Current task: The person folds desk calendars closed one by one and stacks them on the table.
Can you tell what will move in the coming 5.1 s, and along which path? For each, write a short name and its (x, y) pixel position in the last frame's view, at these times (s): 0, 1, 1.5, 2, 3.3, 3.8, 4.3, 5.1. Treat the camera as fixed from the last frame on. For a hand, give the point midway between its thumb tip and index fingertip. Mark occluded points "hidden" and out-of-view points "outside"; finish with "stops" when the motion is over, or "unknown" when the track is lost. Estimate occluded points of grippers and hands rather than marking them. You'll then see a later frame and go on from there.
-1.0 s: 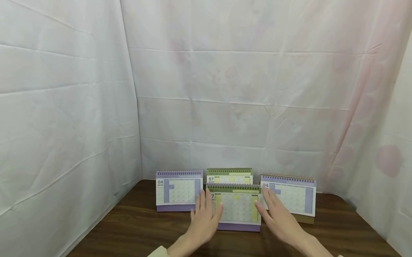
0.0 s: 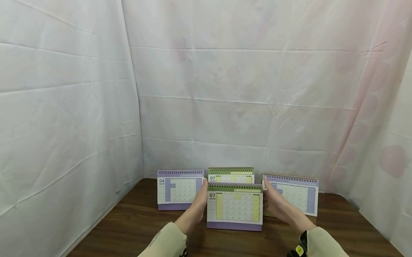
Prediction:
left hand: (207, 183) (209, 184) (208, 180) (207, 175) (201, 163) (210, 169) (216, 176) (210, 186)
right hand: (260, 187) (259, 186) (260, 182) (261, 175) (271, 164) (261, 171) (258, 173) (267, 187)

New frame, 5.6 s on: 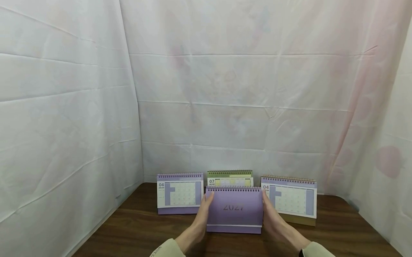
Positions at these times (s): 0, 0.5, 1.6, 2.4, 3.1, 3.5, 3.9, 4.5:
purple desk calendar with green and yellow July page: (234, 211) (233, 209) (231, 209) (232, 207) (233, 219) (233, 226) (233, 233) (233, 238)
right hand: (262, 191) (261, 190) (251, 197) (252, 195) (254, 207) (257, 220) (258, 228) (259, 235)

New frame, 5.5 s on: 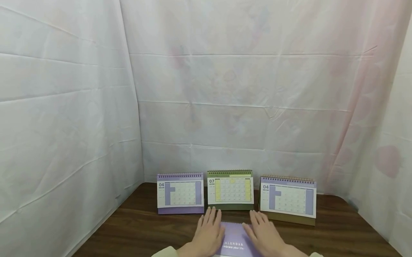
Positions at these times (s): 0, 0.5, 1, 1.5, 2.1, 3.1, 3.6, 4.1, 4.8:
left hand: (221, 222) (229, 235) unknown
right hand: (247, 221) (239, 239) (238, 241) (238, 243) (238, 243) (238, 243) (254, 230) (258, 230) (253, 234)

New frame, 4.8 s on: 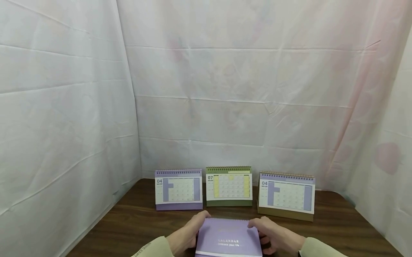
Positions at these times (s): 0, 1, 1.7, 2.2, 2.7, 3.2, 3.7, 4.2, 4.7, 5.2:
purple desk calendar with green and yellow July page: (229, 241) (209, 240) (186, 236) (168, 234) (154, 234) (148, 234) (157, 238) stops
left hand: (206, 221) (180, 213) (160, 212) (144, 210) (133, 211) (127, 213) (128, 200) (140, 174) (147, 172) (150, 175)
right hand: (252, 231) (228, 225) (209, 222) (191, 222) (178, 224) (173, 227) (191, 200) (198, 168) (198, 163) (200, 168)

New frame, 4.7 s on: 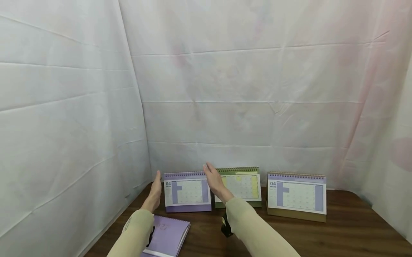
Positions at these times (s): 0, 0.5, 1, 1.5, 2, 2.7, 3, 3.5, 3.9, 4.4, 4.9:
purple desk calendar with purple April page: (187, 192) (187, 191) (186, 191) (186, 190) (186, 190) (195, 196) (206, 201) (226, 205) (235, 207) (240, 211) (240, 210)
left hand: (156, 175) (159, 177) (161, 178) (160, 174) (161, 174) (172, 178) (183, 182) (200, 186) (210, 187) (214, 188) (211, 181)
right hand: (205, 165) (207, 170) (209, 171) (210, 171) (212, 170) (224, 176) (235, 180) (255, 182) (266, 185) (269, 183) (269, 182)

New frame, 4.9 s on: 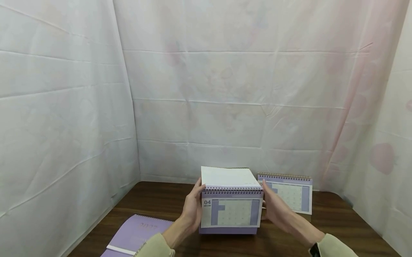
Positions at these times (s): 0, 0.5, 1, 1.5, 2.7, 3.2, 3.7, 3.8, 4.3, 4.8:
purple desk calendar with purple April page: (230, 211) (231, 213) (232, 215) (232, 214) (232, 207) (236, 215) (236, 232) (236, 234) (238, 242) (237, 244)
left hand: (202, 181) (210, 190) (207, 189) (206, 191) (201, 190) (200, 186) (208, 204) (208, 208) (208, 225) (210, 230)
right hand: (259, 182) (261, 181) (259, 183) (261, 189) (259, 186) (260, 189) (255, 223) (256, 228) (257, 235) (256, 232)

